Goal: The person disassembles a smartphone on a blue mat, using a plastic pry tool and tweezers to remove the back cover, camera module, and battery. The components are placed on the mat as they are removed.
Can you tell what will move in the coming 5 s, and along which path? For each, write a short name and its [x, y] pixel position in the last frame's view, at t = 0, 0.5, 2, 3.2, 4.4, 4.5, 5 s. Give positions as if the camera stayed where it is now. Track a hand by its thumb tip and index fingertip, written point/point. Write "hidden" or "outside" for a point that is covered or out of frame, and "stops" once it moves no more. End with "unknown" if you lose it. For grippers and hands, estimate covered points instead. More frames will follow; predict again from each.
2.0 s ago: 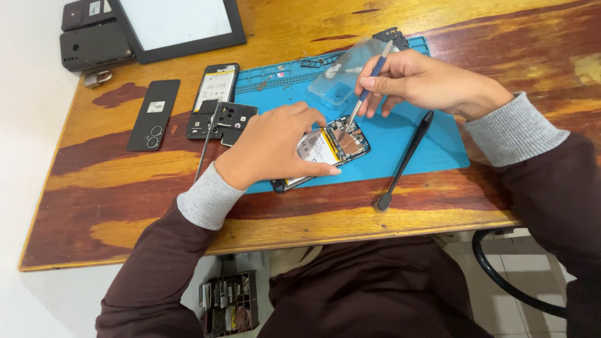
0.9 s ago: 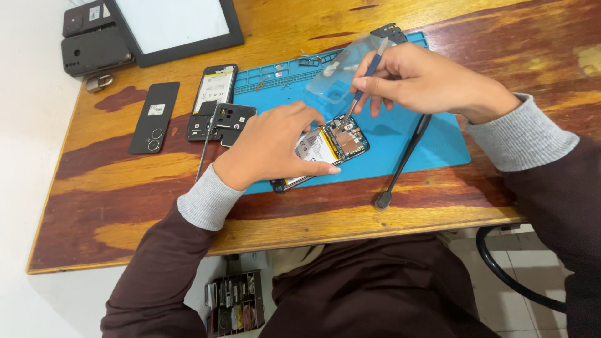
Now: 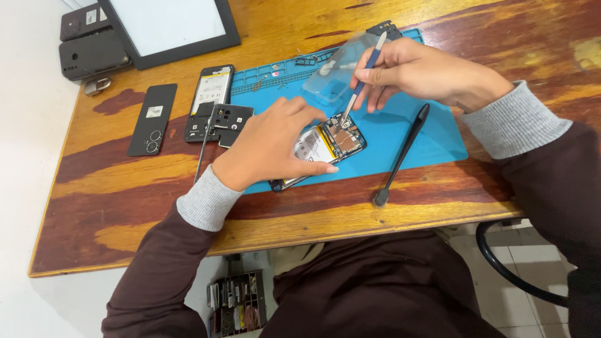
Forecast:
blue-handled metal pry tool: [365, 74] [365, 82] [370, 75] [419, 92] [358, 100] stops
white phone battery with yellow edges: [310, 153] [310, 153] [309, 156] [296, 131] [263, 116] [261, 112] [267, 120]
black cleaning brush: [403, 153] [403, 153] [403, 153] [403, 153] [381, 157] [369, 139] [314, 108]
left hand: [332, 174]/[324, 123] [332, 173]/[335, 141] [327, 160]/[338, 143] [329, 140]/[311, 120] [229, 55]/[258, 68] [209, 47]/[257, 68] [203, 52]/[274, 74]
right hand: [360, 72]/[356, 91] [358, 80]/[356, 98] [371, 64]/[364, 81] [387, 69]/[406, 67] [391, 160]/[384, 147] [376, 148]/[379, 138] [327, 117]/[311, 99]

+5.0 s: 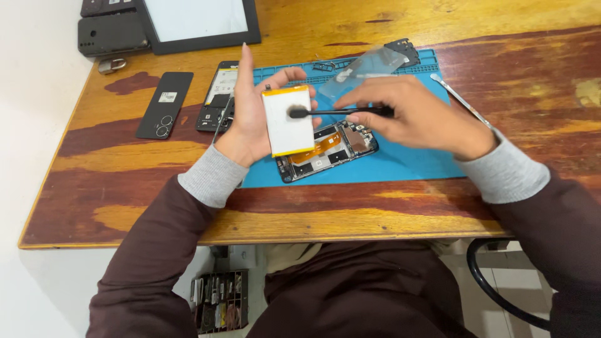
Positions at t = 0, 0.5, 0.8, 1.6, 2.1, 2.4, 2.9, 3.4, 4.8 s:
blue-handled metal pry tool: [403, 105] [403, 105] [403, 105] [404, 100] [343, 102] [329, 120] stops
white phone battery with yellow edges: [288, 120] [293, 133] [276, 118] [278, 105] [287, 111] [301, 126] [304, 131] stops
black cleaning brush: [342, 112] [342, 122] [402, 79] [384, 92] [409, 92] stops
left hand: [239, 49]/[302, 77] [254, 48]/[315, 93] [251, 43]/[300, 75] [243, 49]/[297, 68] [285, 75]/[300, 85] [303, 90]/[317, 102] [309, 97]/[318, 110] stops
right hand: [350, 122]/[338, 105] [350, 129]/[337, 117] [400, 87]/[411, 77] [395, 127]/[399, 109] [349, 138]/[325, 122] [344, 156]/[307, 142] [343, 155]/[310, 142] [343, 155]/[309, 140] [339, 145]/[308, 139]

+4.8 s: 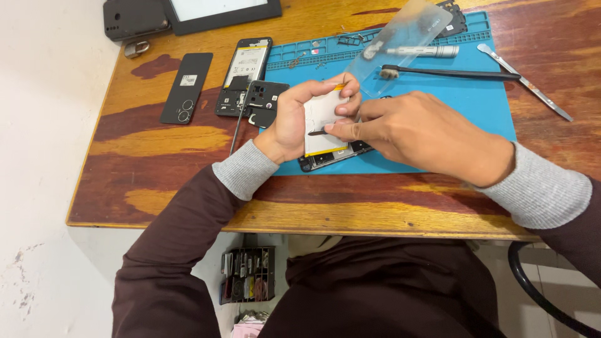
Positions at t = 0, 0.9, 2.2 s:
blue-handled metal pry tool: [340, 130] [341, 133] [347, 102]
left hand: [331, 82]/[340, 95] [334, 78]/[341, 96] [306, 52]/[356, 91]
right hand: [364, 137]/[328, 131] [356, 137]/[332, 133] [368, 119]/[335, 102]

